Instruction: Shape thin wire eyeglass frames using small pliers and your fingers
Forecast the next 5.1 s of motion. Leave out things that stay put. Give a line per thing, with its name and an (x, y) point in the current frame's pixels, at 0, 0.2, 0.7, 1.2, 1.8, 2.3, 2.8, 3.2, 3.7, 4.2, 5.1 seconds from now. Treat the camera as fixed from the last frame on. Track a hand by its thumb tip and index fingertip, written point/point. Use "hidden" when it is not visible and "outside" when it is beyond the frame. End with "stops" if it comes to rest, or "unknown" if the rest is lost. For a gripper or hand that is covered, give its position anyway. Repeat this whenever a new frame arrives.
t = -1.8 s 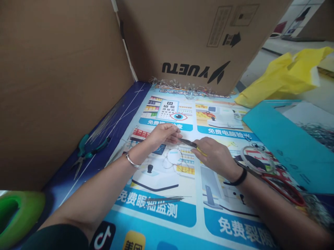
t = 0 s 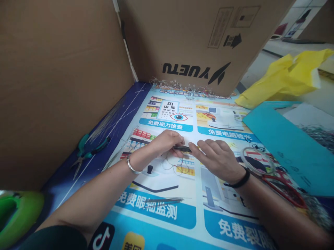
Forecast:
yellow-handled needle-nose pliers: (188, 149) (188, 149) (189, 150) (188, 150) (188, 150) (188, 149) (189, 149) (190, 150) (190, 150) (191, 150) (195, 143)
left hand: (186, 139)/(185, 145) (185, 139)/(185, 144) (185, 139)/(184, 144) (183, 139)/(184, 145) (183, 140)/(184, 145) (184, 140)/(184, 144) (183, 136)/(183, 142) (184, 136)/(184, 141) (184, 138)/(183, 143) (184, 137)/(185, 143) (179, 129)/(180, 134)
right hand: (200, 151)/(189, 147) (200, 152)/(189, 147) (199, 151)/(190, 147) (199, 151)/(191, 146) (199, 151)/(191, 147) (198, 151)/(190, 146) (193, 153)/(191, 146) (191, 155)/(192, 149) (190, 155)/(191, 149) (190, 154)/(189, 149) (193, 148)/(194, 143)

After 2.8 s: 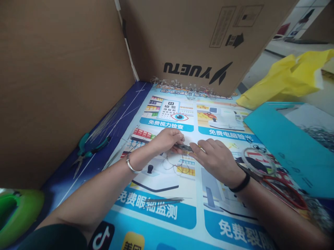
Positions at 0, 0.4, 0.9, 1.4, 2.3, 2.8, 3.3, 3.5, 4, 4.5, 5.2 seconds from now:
yellow-handled needle-nose pliers: (189, 149) (191, 150) (190, 150) (191, 150) (196, 143) (196, 144) (196, 143) (196, 144) (195, 146) (195, 146) (202, 147)
left hand: (183, 136)/(184, 142) (184, 136)/(185, 141) (185, 137)/(184, 143) (185, 136)/(185, 143) (180, 128)/(181, 133) (181, 128)/(182, 133) (180, 129)/(179, 132) (180, 129)/(178, 133) (180, 130)/(179, 135) (179, 131)/(178, 135) (178, 136)/(174, 140)
right hand: (194, 153)/(192, 146) (192, 155)/(193, 149) (190, 155)/(191, 149) (190, 154)/(190, 149) (194, 148)/(194, 143) (193, 148)/(193, 144) (194, 147)/(194, 143) (193, 148)/(193, 144) (193, 149)/(192, 146) (194, 149)/(192, 147) (202, 150)/(204, 155)

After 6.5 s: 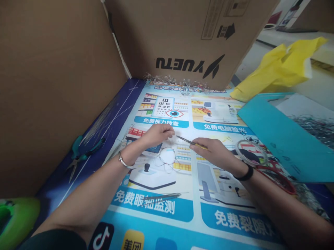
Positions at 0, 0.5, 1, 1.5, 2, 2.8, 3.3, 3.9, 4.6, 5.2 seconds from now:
thin wire eyeglass frame: (168, 151) (168, 152) (168, 151) (167, 151) (166, 151) (168, 145) (169, 145) stops
left hand: (173, 132)/(173, 137) (177, 135)/(179, 139) (169, 138)/(168, 139) (169, 138)/(167, 142) (169, 138)/(167, 141) (175, 133)/(173, 137) (175, 134)/(174, 138) (175, 132)/(173, 136) (176, 135)/(174, 137) (175, 135)/(173, 138)
right hand: (192, 146)/(192, 149) (189, 149)/(188, 150) (189, 148)/(189, 146) (188, 150)/(189, 146) (189, 151)/(189, 148) (191, 142)/(189, 142) (191, 143)/(190, 140) (192, 143)/(193, 137) (190, 146)/(192, 139) (191, 145)/(193, 140)

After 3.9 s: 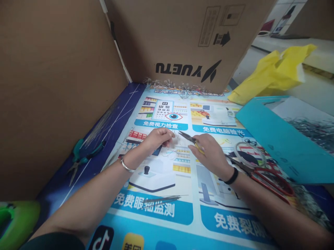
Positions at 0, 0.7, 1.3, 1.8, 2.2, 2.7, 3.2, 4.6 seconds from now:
yellow-handled needle-nose pliers: (194, 140) (191, 143) (190, 143) (190, 145) stops
left hand: (174, 135)/(172, 139) (175, 137)/(174, 140) (175, 138)/(173, 140) (175, 140)/(174, 141) stops
right hand: (191, 146)/(192, 139) (189, 148)/(191, 141) (190, 147)/(192, 142) (189, 150)/(193, 147) (188, 151)/(192, 148) (188, 152)/(192, 149) (190, 151)/(196, 148) (189, 152)/(193, 149)

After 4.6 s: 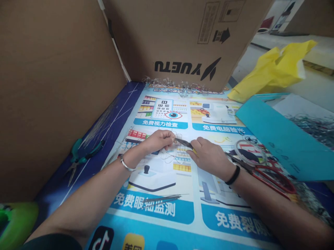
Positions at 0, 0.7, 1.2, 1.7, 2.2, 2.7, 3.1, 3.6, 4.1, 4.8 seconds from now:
yellow-handled needle-nose pliers: (190, 145) (192, 144) (192, 143) (191, 143) (190, 143) (190, 143) (191, 143) (193, 142) stops
left hand: (176, 140)/(173, 143) (177, 137)/(173, 140) (176, 137)/(174, 140) (176, 138)/(174, 140) (175, 138)/(173, 141) (175, 139)/(173, 142) (174, 137)/(172, 140) (172, 133)/(171, 136) stops
right hand: (189, 150)/(194, 148) (190, 149)/(195, 146) (191, 148)/(196, 145) (192, 146)/(196, 146) (192, 147)/(196, 147) (192, 146)/(196, 147) (191, 147)/(194, 145) (192, 147)/(193, 141) stops

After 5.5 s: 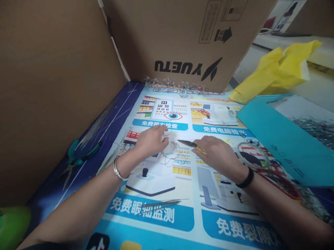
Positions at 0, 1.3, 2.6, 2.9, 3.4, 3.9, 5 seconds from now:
yellow-handled needle-nose pliers: (194, 144) (197, 153) (199, 151) (200, 152) (198, 151) stops
thin wire eyeglass frame: (170, 152) (174, 153) (176, 154) (178, 153) stops
left hand: (167, 139)/(169, 133) (171, 140)/(170, 141) stops
right hand: (195, 149)/(196, 146) (198, 157)/(199, 155) (199, 155)/(202, 152) (201, 156)/(204, 153) (198, 155)/(201, 153) stops

